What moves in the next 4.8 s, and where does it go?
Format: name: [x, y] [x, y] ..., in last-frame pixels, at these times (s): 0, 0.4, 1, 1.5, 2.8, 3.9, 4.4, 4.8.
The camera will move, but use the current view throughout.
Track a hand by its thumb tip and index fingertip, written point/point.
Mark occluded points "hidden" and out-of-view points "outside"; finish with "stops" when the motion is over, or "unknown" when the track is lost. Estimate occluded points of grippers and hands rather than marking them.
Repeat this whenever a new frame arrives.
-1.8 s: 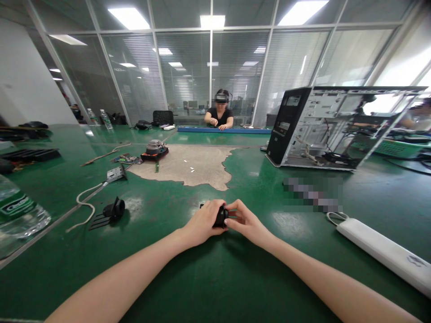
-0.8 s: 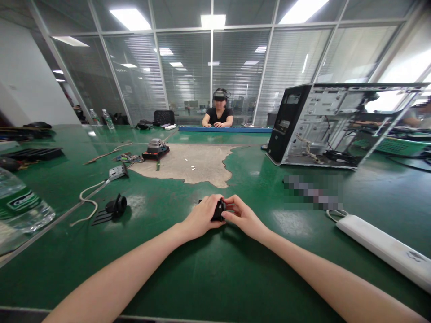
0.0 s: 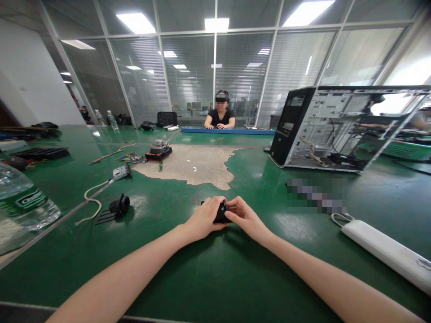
right hand: [227, 213]/[229, 209] [227, 217]/[230, 209] [227, 217]/[230, 210] [229, 221]/[229, 209] [226, 215]/[227, 208] [226, 213]/[226, 209] [226, 213]/[228, 210] [225, 219]/[226, 210]

